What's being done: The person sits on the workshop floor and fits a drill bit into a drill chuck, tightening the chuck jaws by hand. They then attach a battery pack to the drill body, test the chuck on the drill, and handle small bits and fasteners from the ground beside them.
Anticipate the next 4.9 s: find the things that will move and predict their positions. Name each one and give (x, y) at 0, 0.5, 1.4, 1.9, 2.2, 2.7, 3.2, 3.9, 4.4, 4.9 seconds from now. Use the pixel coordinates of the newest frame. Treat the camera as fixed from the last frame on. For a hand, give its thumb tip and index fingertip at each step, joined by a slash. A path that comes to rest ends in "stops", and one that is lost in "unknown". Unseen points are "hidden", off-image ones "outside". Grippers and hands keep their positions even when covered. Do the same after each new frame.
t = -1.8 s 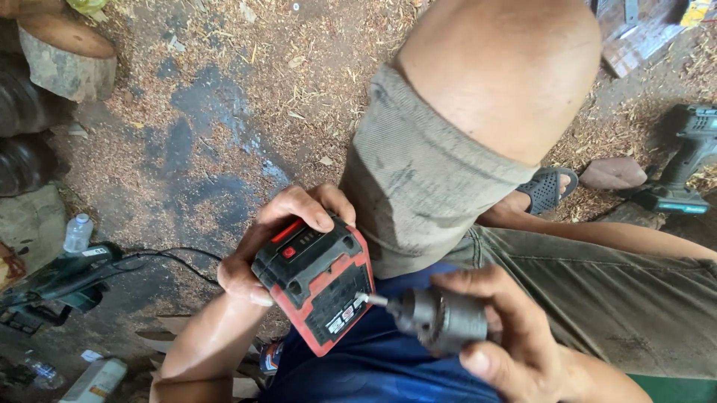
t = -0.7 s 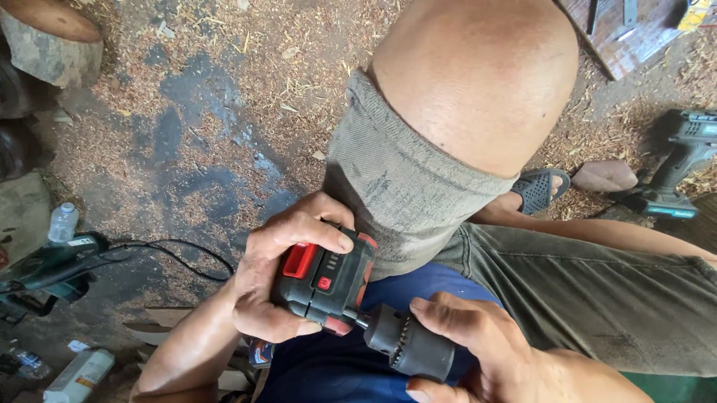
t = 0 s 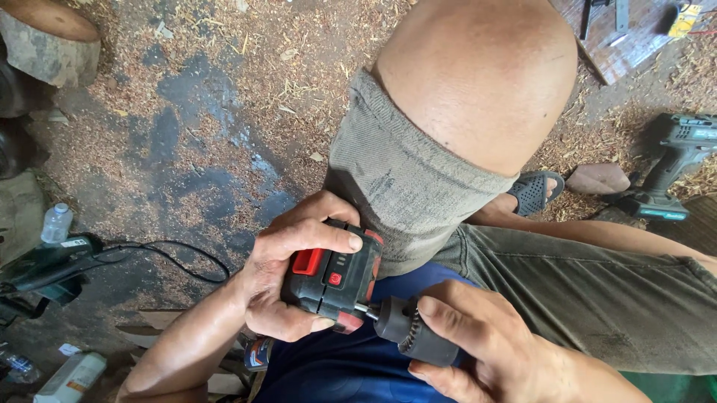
black and red battery pack: (333, 276) (333, 277) (331, 275) (426, 342) (465, 321) (455, 333) (459, 333) stops
black drill chuck with bit: (416, 328) (415, 327) (395, 316) (501, 371) (559, 349) (545, 383) (561, 397) (559, 400) outside (558, 398)
left hand: (350, 319)/(356, 244) (352, 318)/(356, 246) (345, 311)/(352, 243) (398, 309)/(485, 276) (454, 278)/(537, 281) (448, 288)/(523, 302) (446, 312)/(510, 304) (445, 309)/(516, 304) (437, 305)/(509, 303) (446, 306)/(515, 298)
right hand: (418, 373)/(427, 305) (409, 353)/(436, 302) (408, 345)/(391, 336) outside outside/(570, 333) outside outside outside outside outside

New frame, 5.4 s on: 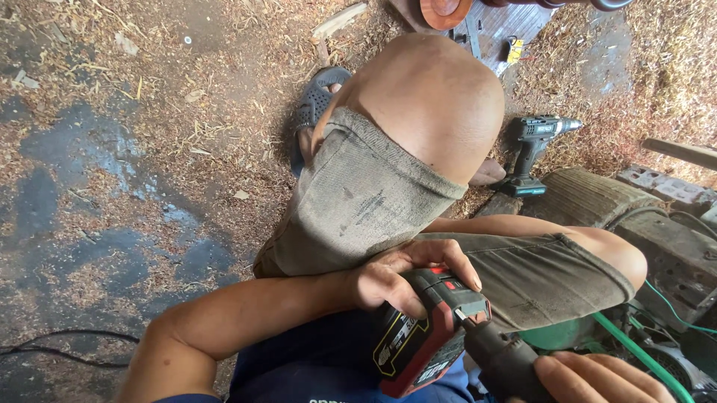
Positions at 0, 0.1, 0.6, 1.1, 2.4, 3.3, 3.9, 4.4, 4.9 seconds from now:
black and red battery pack: (430, 329) (429, 330) (429, 332) (427, 331) (454, 324) stops
black drill chuck with bit: (502, 359) (505, 360) (503, 359) (507, 366) (522, 385) (512, 374) (518, 378) (542, 402) (554, 371)
left hand: (409, 316)/(464, 291) (409, 310)/(465, 291) (415, 318)/(463, 293) (416, 327)/(460, 293) (459, 366)/(477, 304) (450, 366)/(470, 304) (449, 369)/(468, 307) (444, 366)/(471, 300) (437, 357)/(485, 308)
right hand: (528, 388)/(563, 347) (556, 387)/(545, 353) (526, 385)/(530, 366) (557, 384)/(548, 355) outside/(507, 351) (473, 399)/(500, 369) outside/(495, 370) outside/(506, 382) (557, 402)/(517, 346)

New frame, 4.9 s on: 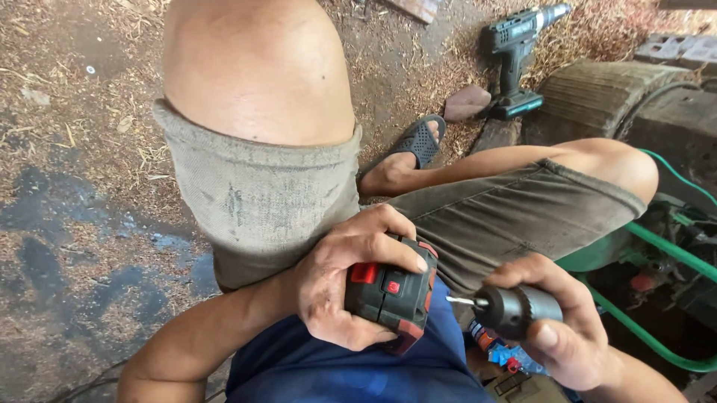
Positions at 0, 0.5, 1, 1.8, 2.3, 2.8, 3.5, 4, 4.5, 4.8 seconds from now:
black and red battery pack: (390, 291) (399, 286) (400, 287) hidden hidden (358, 46) outside (677, 98) (654, 110) (620, 113)
black drill chuck with bit: (515, 311) (501, 277) (497, 269) outside outside stops
small silver driver bit: hidden hidden hidden hidden hidden hidden (668, 136) (639, 164) (603, 176) (592, 169)
left hand: (394, 328)/(416, 267) (410, 330)/(435, 256) (412, 328)/(438, 245) unknown
right hand: (547, 336)/(505, 282) (535, 263)/(469, 268) (532, 246)/(466, 262) outside (398, 8)/(405, 7) (425, 2)/(426, 7) (690, 144)/(684, 128) (664, 173)/(647, 175) (615, 191)/(617, 190) (603, 179)/(614, 166)

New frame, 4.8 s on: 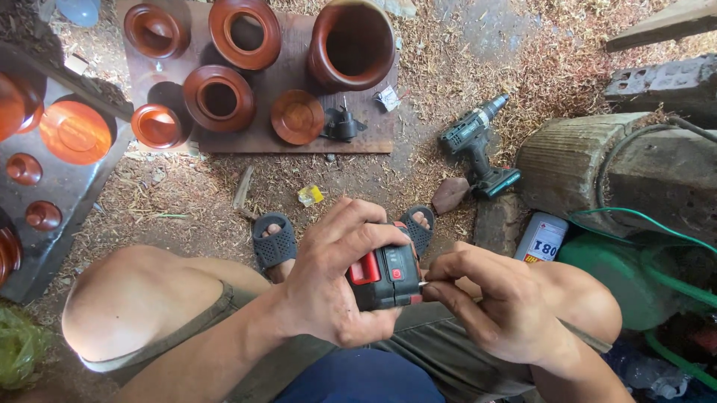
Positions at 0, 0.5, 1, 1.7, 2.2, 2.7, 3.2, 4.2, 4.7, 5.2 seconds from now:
black and red battery pack: (384, 272) (377, 276) (377, 280) (376, 310) (380, 309) (382, 310) (373, 339) (347, 240) (332, 220) (332, 220)
small silver driver bit: (423, 284) (416, 291) (414, 294) (414, 297) (416, 294) (415, 293) (448, 263) (509, 207) (509, 206) (480, 182)
left hand: (387, 300)/(399, 238) (382, 305)/(393, 241) (382, 309)/(395, 246) (378, 316)/(403, 262) (379, 310)/(407, 264) (383, 313)/(407, 265) (367, 324)/(416, 299) (362, 237)/(347, 209) (351, 172)/(321, 164) (345, 142)/(324, 140)
right hand: (436, 288)/(435, 280) (422, 294)/(428, 286) (421, 297)/(425, 289) (422, 307)/(428, 298) (426, 301)/(429, 287) (428, 296)/(429, 287) (420, 337)/(417, 313) (514, 204)/(527, 208) (518, 211)/(521, 203) (495, 187)/(496, 168)

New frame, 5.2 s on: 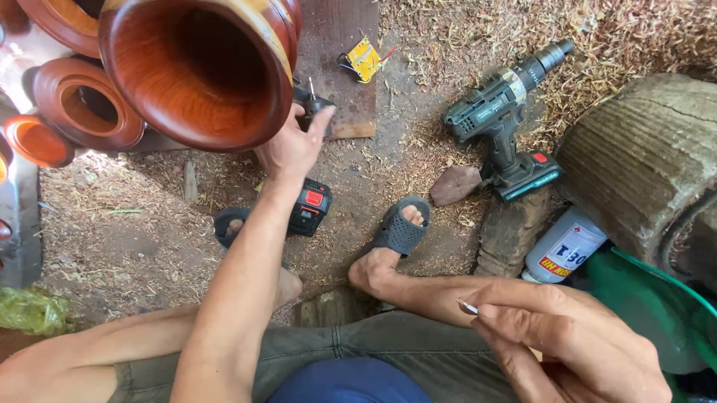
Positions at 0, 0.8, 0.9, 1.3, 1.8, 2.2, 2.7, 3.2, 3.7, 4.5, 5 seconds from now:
black drill chuck with bit: (317, 110) (351, 118) (351, 118) (351, 118) (351, 118) (351, 118) (351, 118) (351, 118) (351, 118) (351, 118) (343, 118)
small silver driver bit: (468, 308) (355, 335) outside outside outside outside outside (299, 381) (302, 382) hidden hidden
tiny metal screw: hidden hidden (290, 348) outside outside (269, 398) outside outside hidden hidden hidden
left hand: (325, 113)/(299, 107) (314, 231)/(318, 233) (272, 338)/(286, 331) outside outside (256, 399)/(256, 392) outside outside (282, 393)/(261, 394) (305, 107)/(300, 106) (280, 115)/(281, 115)
right hand: (492, 315)/(496, 300) (381, 333)/(372, 326) (353, 389)/(344, 389) outside outside outside outside/(308, 381) (317, 379)/(328, 365) (324, 365)/(327, 378) (357, 141)/(358, 140) (347, 114)/(363, 83)

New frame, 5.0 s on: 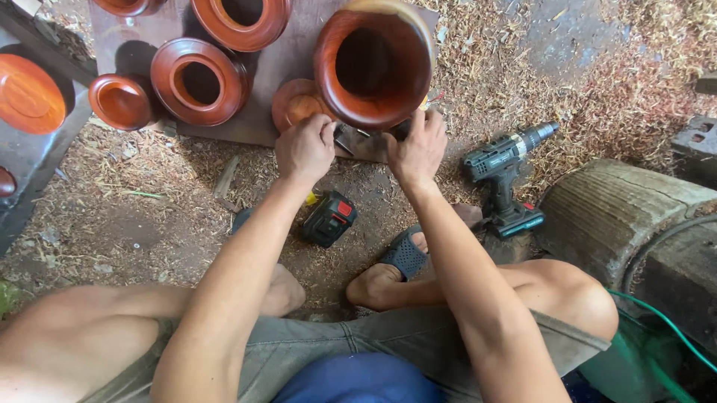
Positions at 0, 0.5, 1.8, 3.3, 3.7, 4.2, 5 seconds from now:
black and red battery pack: (329, 218) (329, 218) (329, 218) (329, 218) (329, 218) (329, 218) (343, 203)
black drill chuck with bit: (400, 130) (421, 156) (427, 390) (388, 351) (386, 341) (540, 281) (679, 234)
tiny metal screw: hidden hidden (365, 319) (342, 291) (344, 271) (364, 171) hidden
left hand: (333, 120)/(331, 121) (359, 117)/(352, 116) (343, 312)/(357, 308) (327, 281)/(321, 285) (335, 257)/(332, 270) (361, 166)/(348, 170) (353, 224)/(331, 179)
right hand: (387, 133)/(409, 110) (412, 156)/(426, 136) (459, 351)/(440, 281) (392, 348)/(429, 278) (406, 309)/(410, 329) (489, 240)/(519, 192) (590, 207)/(568, 152)

